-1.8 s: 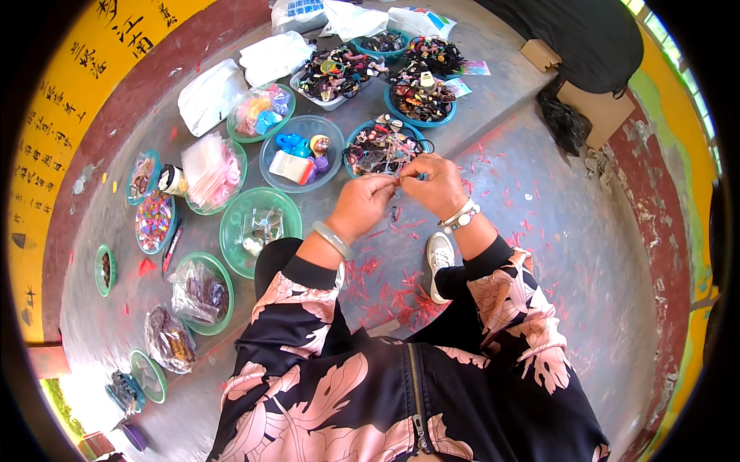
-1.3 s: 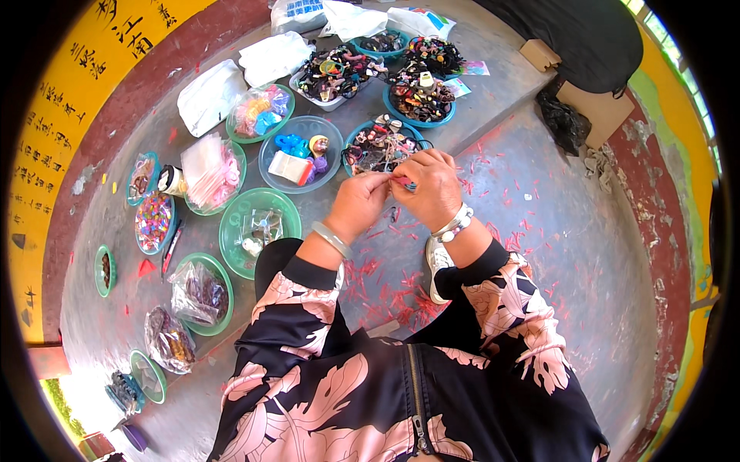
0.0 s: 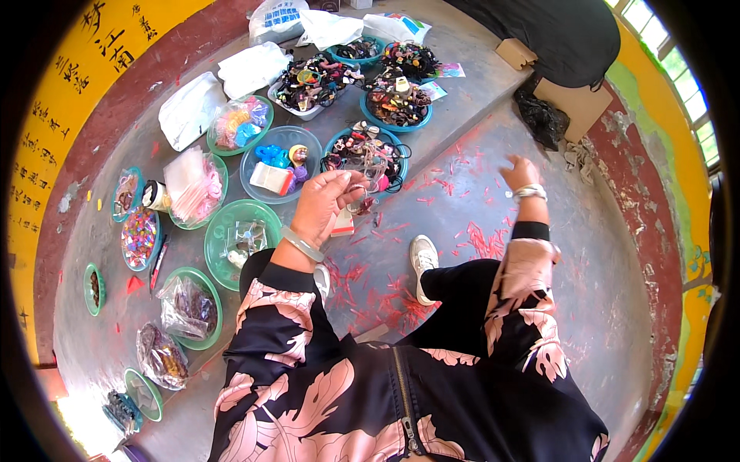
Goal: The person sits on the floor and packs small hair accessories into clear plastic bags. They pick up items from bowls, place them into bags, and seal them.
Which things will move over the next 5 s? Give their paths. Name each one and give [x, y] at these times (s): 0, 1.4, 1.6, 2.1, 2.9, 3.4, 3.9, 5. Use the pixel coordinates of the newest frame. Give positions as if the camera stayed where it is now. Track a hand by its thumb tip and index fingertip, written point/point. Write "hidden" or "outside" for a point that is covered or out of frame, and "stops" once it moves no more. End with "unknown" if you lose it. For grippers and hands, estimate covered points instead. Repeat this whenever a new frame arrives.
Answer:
clear plastic bag with a dark red hair tie: [364, 188] [370, 195] [370, 198] [370, 201] [369, 197] [367, 201] [367, 207] [219, 256]
left hand: [343, 175]/[357, 175] [355, 179]/[361, 175] [355, 179]/[362, 176] [347, 177]/[357, 171] [350, 177]/[357, 178] [351, 175]/[363, 182] [370, 206]/[369, 198] [199, 266]/[204, 264]
right hand: [509, 168]/[512, 156] [383, 173]/[381, 171] [383, 175]/[377, 170] [389, 178]/[380, 177] [393, 166]/[384, 162] [377, 181]/[377, 184] [380, 195]/[380, 194] [381, 174]/[378, 177]

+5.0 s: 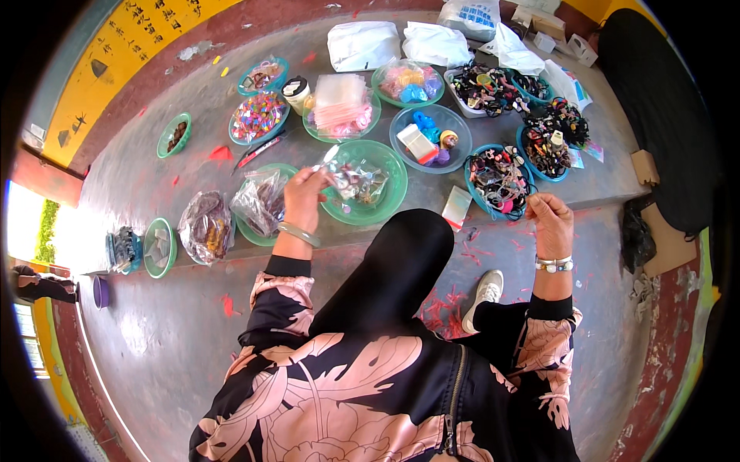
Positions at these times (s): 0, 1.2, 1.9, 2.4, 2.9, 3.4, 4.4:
clear plastic bag with a dark red hair tie: [342, 176] [365, 185] hidden hidden hidden [385, 180] [385, 180]
stack of clear bags with red edges: [417, 143] [417, 143] [417, 143] [417, 146] [423, 135] [486, 183] [482, 213]
left hand: [325, 171]/[329, 172] [359, 209]/[355, 212] [409, 144]/[410, 145] [413, 147]/[409, 143] [422, 139]/[420, 142] [480, 184]/[485, 174] [483, 202]/[489, 202]
right hand: [534, 197]/[530, 198] [510, 204]/[508, 207] [538, 195]/[530, 202] [525, 200]/[519, 205] [516, 199]/[510, 205] [510, 190]/[504, 191] [501, 197]/[506, 198]

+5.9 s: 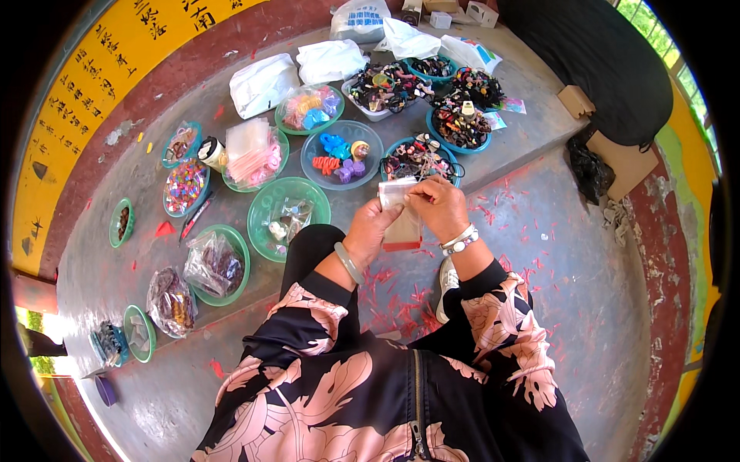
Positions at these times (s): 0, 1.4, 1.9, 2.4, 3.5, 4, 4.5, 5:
stack of clear bags with red edges: [400, 215] [402, 217] [398, 215] [360, 159] [334, 163] stops
single clear bag with a red strip: hidden [431, 192] [440, 178] [448, 169] [422, 178] [418, 210] [416, 188] [413, 186]
left hand: [398, 205]/[405, 201] [404, 215]/[408, 206] [398, 215]/[402, 206] [355, 160]/[355, 153] [396, 184]/[401, 192] [405, 218]/[403, 210] [405, 192]/[408, 193] [399, 185]/[404, 188]
right hand: [411, 198]/[415, 189] [437, 177]/[435, 181] [469, 166]/[461, 170] [482, 166]/[474, 170] [460, 173]/[456, 173] [421, 217]/[414, 196] [427, 189]/[420, 191] [424, 196]/[422, 199]

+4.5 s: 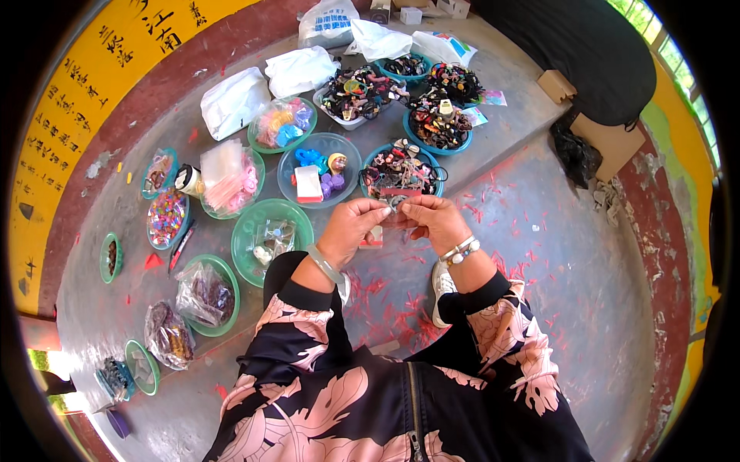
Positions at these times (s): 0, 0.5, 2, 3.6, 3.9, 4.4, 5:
single clear bag with a red strip: [395, 204] [393, 203] [393, 199] [384, 194] [395, 206] [395, 209] [398, 214]
left hand: [385, 210]/[388, 210] [378, 203]/[383, 205] [384, 209]/[387, 207] [380, 211]/[378, 208] [386, 217]/[383, 214] [392, 222]/[391, 219] [399, 226]/[392, 217]
right hand: [407, 205]/[401, 207] [405, 212]/[404, 215] [396, 224]/[406, 224] [406, 211]/[410, 196] [399, 216]/[399, 199] [401, 216]/[403, 213] [404, 218]/[407, 216]

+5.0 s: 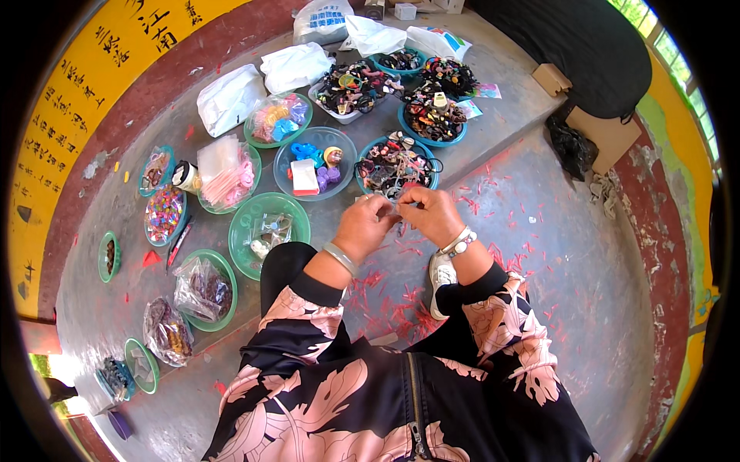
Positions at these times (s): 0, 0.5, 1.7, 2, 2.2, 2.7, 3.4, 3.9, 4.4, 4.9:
left hand: [396, 216]/[388, 207] [385, 202]/[387, 201] [374, 191]/[389, 190] [370, 187]/[386, 189] [371, 185]/[385, 190] [376, 192]/[387, 191] [386, 204]/[390, 195] [397, 210]/[401, 202] [384, 198]/[387, 195] [385, 203]/[389, 204]
right hand: [401, 207]/[404, 205] [410, 198]/[407, 201] [413, 195]/[405, 200] [415, 191]/[404, 196] [416, 191]/[405, 197] [415, 190]/[403, 199] [406, 212]/[400, 209] [407, 223]/[401, 220] [401, 216]/[395, 211] [397, 223]/[391, 220]

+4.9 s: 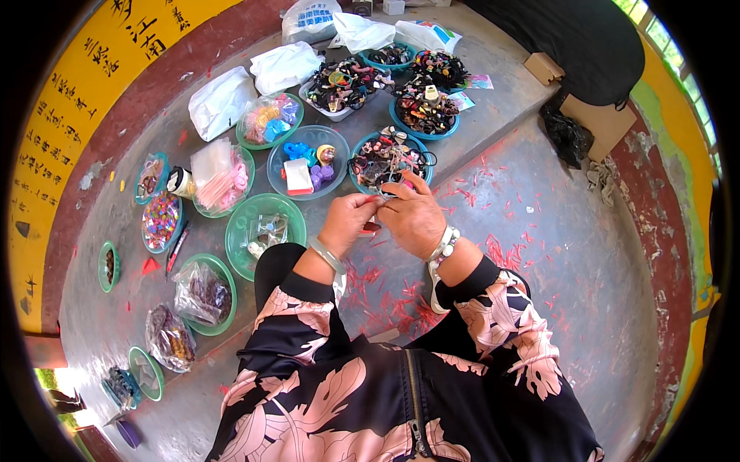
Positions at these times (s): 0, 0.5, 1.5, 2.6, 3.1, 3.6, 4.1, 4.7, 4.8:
single clear bag with a red strip: [379, 203] [369, 196] [351, 196] [366, 193] [368, 189] [378, 189] [377, 201] [386, 213] [386, 213]
hair tie with a small ornament: hidden hidden [389, 135] [404, 111] [425, 129] [406, 181] [383, 202] [389, 216] [389, 216]
left hand: [378, 200]/[382, 201] [364, 191]/[368, 189] [339, 196]/[340, 192] [351, 194]/[353, 190] [352, 192]/[352, 188] [361, 197]/[362, 194] [375, 206]/[374, 204] [383, 212]/[387, 210] [384, 211]/[389, 211]
right hand: [390, 219]/[384, 217] [389, 207]/[381, 200] [381, 147]/[384, 145] [419, 106]/[411, 104] [436, 130]/[426, 128] [413, 168]/[407, 171] [387, 199]/[385, 197] [394, 212]/[396, 213] [394, 214]/[394, 212]

